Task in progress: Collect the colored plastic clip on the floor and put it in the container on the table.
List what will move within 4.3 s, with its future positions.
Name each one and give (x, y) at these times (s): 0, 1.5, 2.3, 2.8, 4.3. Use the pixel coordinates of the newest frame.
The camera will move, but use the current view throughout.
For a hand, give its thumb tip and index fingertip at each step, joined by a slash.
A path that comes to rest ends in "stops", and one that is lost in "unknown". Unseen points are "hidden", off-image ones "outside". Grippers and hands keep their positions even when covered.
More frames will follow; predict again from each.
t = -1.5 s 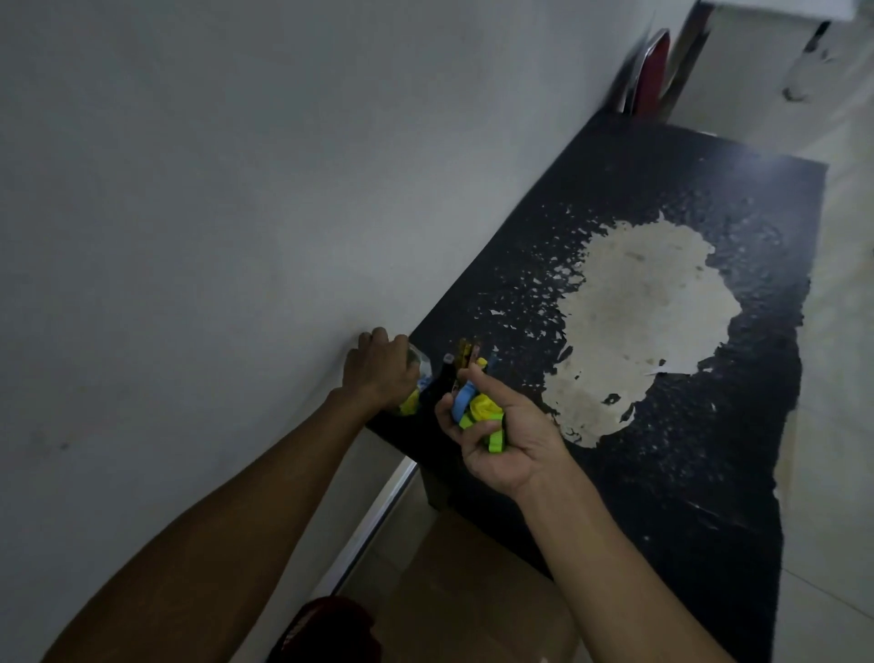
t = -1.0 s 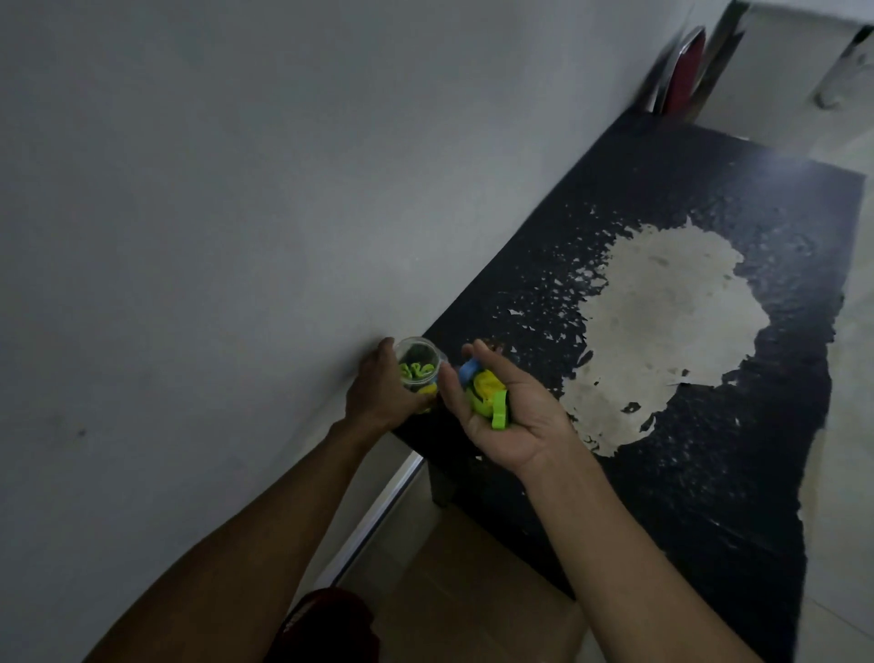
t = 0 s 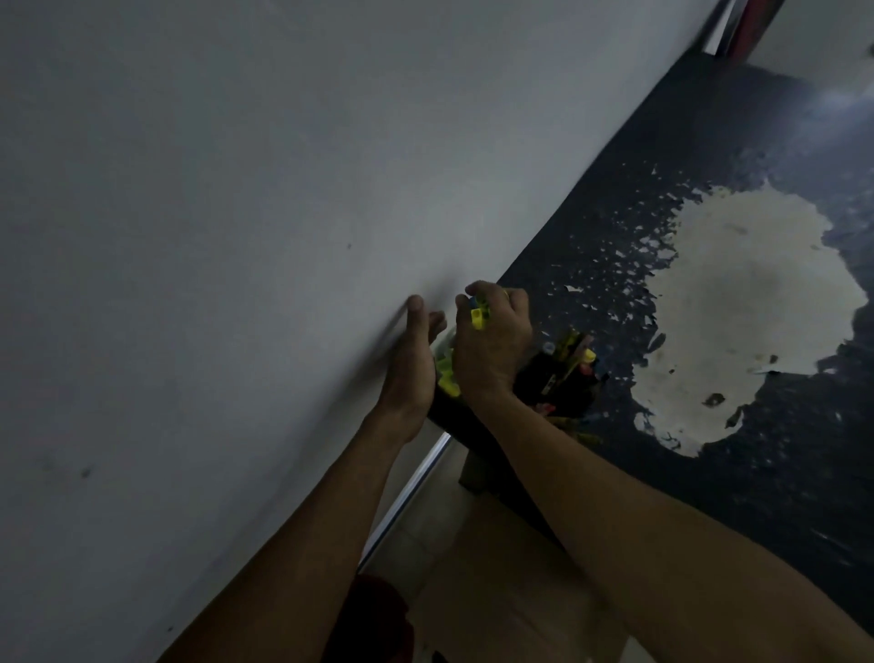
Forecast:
bunch of green, yellow and blue plastic clips: (478, 314) (465, 326) (453, 370) (453, 370) hidden
left hand: (418, 309)/(445, 313) (428, 307)/(463, 317) (424, 307)/(443, 312) (384, 402)/(389, 385) unknown
right hand: (462, 300)/(466, 293) (447, 311)/(462, 295) (463, 299)/(470, 283) (443, 394)/(437, 352) unknown

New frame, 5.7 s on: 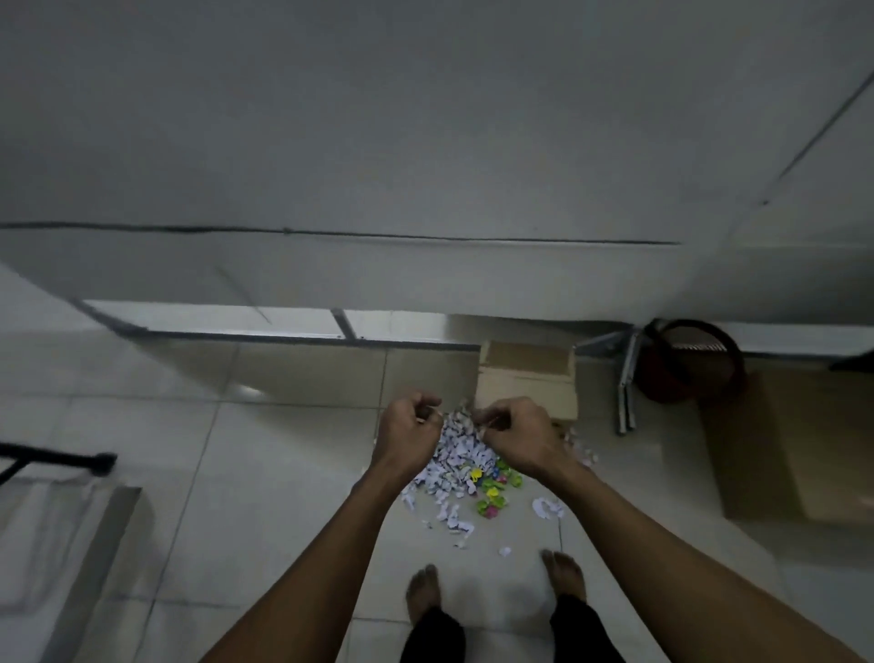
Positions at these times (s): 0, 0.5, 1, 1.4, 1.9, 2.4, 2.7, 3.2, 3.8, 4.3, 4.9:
bunch of multicolored plastic clips with pink: (492, 489) (492, 489) (492, 489) (492, 489) (492, 489) (489, 517) (488, 512) (492, 501) (476, 488) (509, 496) (508, 509)
left hand: (436, 413)/(441, 402) (458, 459)/(466, 454) (479, 481)/(484, 478) (485, 504)/(485, 498) (489, 511)/(489, 498) (456, 470)/(461, 487) (462, 480)/(457, 491) (470, 493)/(473, 482) (470, 486)/(470, 496) (469, 479)/(457, 484) (478, 484)/(471, 469)
right hand: (487, 434)/(475, 424) (502, 482)/(497, 473) (508, 505)/(502, 499) (501, 515)/(498, 508) (486, 523)/(489, 513) (485, 518)/(489, 511) (481, 513)/(485, 507) (484, 509)/(483, 500) (466, 495)/(471, 482) (498, 504)/(504, 497) (501, 504)/(503, 500)

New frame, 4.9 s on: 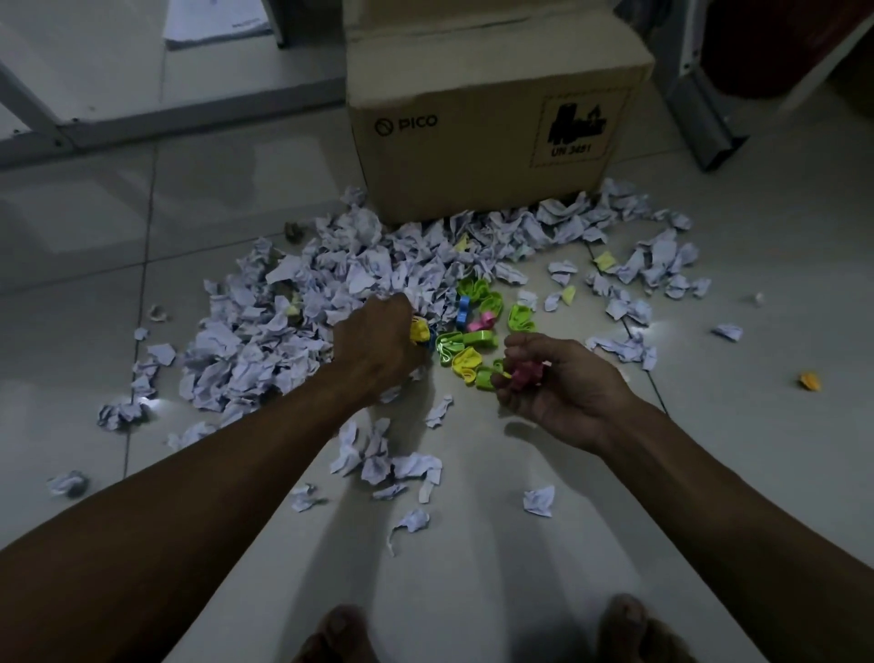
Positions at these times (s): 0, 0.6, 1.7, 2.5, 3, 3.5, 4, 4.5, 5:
bunch of multicolored plastic clips with pink: (523, 373) (515, 382) (553, 374) (575, 381) (586, 396) (588, 395) (586, 377) (591, 386) (594, 387)
left hand: (427, 346)/(400, 318) (540, 397)/(516, 360) (417, 338)/(421, 323) (578, 406)/(582, 388) (481, 333)/(480, 302) (487, 331)/(488, 311) (597, 369)/(597, 330) (571, 382)/(572, 339) (470, 358)/(460, 324)
right hand: (503, 359)/(505, 346) (491, 327)/(464, 354) (542, 322)/(524, 342) (557, 335)/(532, 342) (571, 351)/(553, 360) (571, 351)/(554, 360) (576, 337)/(542, 337) (571, 336)/(547, 333) (583, 343)/(564, 343)

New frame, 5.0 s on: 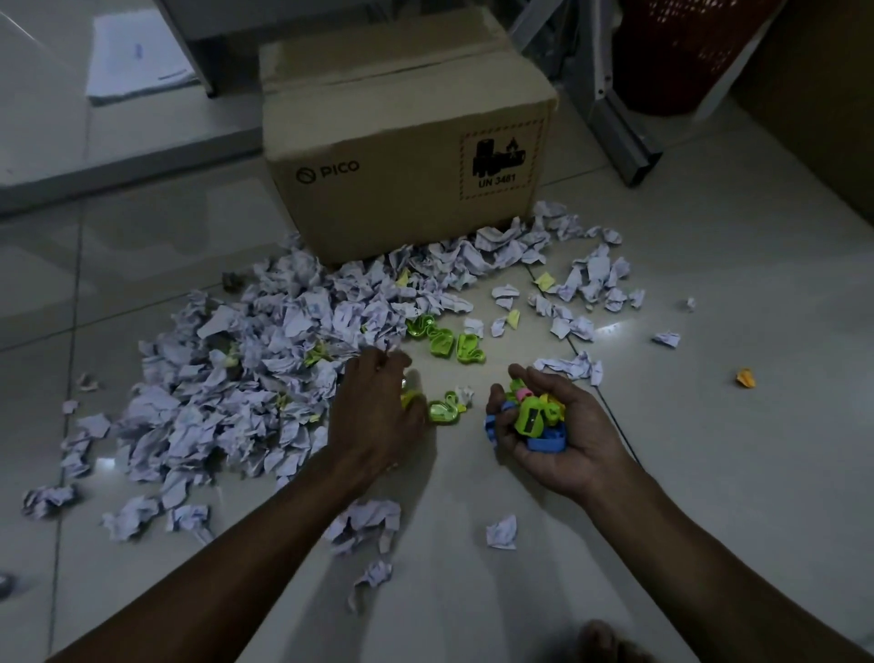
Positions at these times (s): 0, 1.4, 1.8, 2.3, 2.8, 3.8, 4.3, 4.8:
bunch of multicolored plastic clips with pink: (534, 417) (550, 423) (556, 423) (534, 415) (526, 418) (545, 414) (517, 375) (472, 339)
small bunch of green, yellow and blue plastic clips: (433, 406) (449, 455) (452, 452) (446, 429) (459, 443) (418, 407) (416, 392) (445, 338)
left hand: (419, 395)/(407, 362) (424, 428)/(414, 429) (471, 492)/(453, 424) (453, 395)/(482, 411) (464, 398)/(493, 406) (449, 381)/(439, 388) (435, 378)/(439, 372) (447, 336)/(446, 316)
right hand: (519, 374)/(502, 374) (548, 387)/(522, 369) (538, 379)/(522, 372) (522, 371)/(496, 344) (492, 387)/(478, 350) (502, 376)/(499, 369) (472, 347)/(491, 352) (460, 345)/(458, 308)

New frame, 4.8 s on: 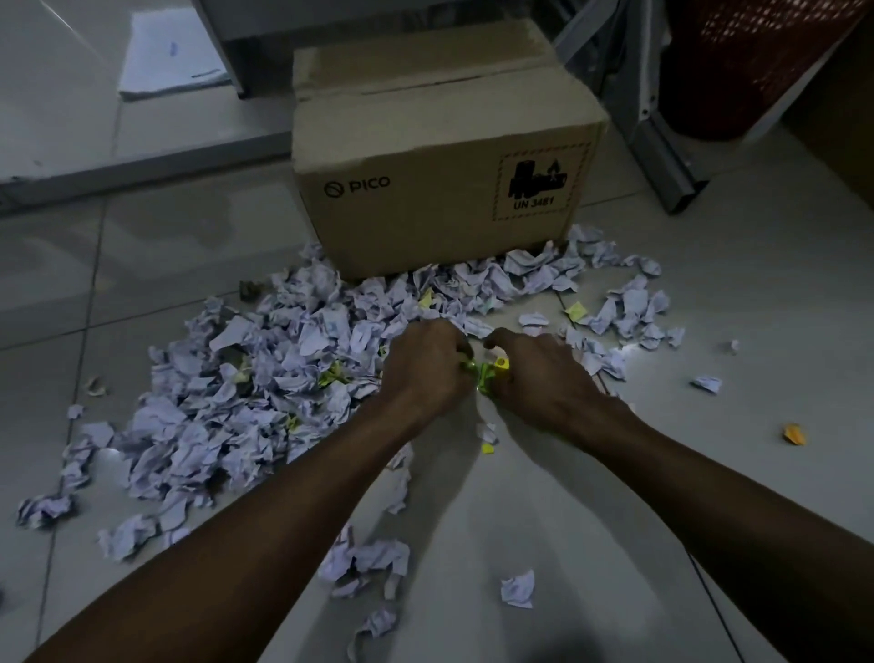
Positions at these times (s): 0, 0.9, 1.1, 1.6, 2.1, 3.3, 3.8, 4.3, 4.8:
bunch of multicolored plastic clips with pink: (497, 369) (534, 397) (531, 377) (491, 385) (454, 352) (476, 383) (543, 361) (680, 140) hidden
small bunch of green, yellow and blue plastic clips: (468, 366) (429, 357) (389, 361) (368, 376) (329, 371) (364, 382) (397, 357) (445, 199) hidden
green plastic clip: hidden hidden hidden hidden hidden hidden (505, 318) (615, 64) hidden
left hand: (471, 365)/(471, 342) (450, 360)/(441, 349) (413, 331)/(400, 345) (380, 354)/(399, 353) (332, 354)/(362, 340) (374, 358)/(387, 358) (410, 336)/(421, 338) (471, 168)/(484, 173) unknown
right hand: (484, 374)/(483, 334) (485, 360)/(495, 368) (501, 318)/(493, 352) (454, 341)/(467, 363) (442, 360)/(443, 349) (474, 398)/(481, 390) (505, 310)/(506, 332) outside/(605, 146) unknown

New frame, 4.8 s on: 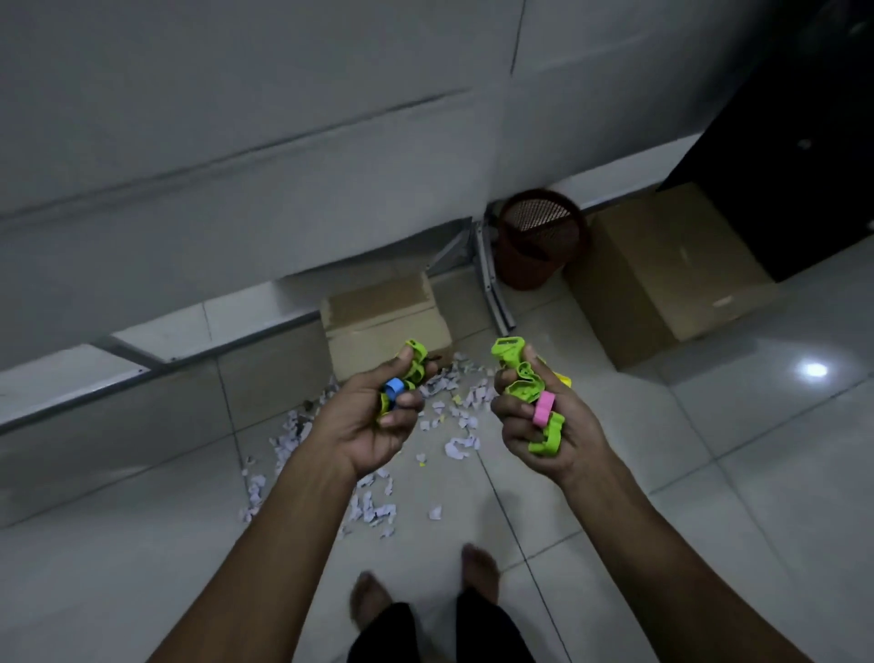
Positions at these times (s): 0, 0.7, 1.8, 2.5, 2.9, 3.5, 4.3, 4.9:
bunch of multicolored plastic clips with pink: (533, 395) outside outside outside outside outside outside outside
small bunch of green, yellow and blue plastic clips: (402, 379) outside outside outside outside outside outside outside
green plastic clip: (508, 350) outside outside outside outside outside outside outside
left hand: (414, 357)/(427, 368) outside outside outside outside outside outside outside

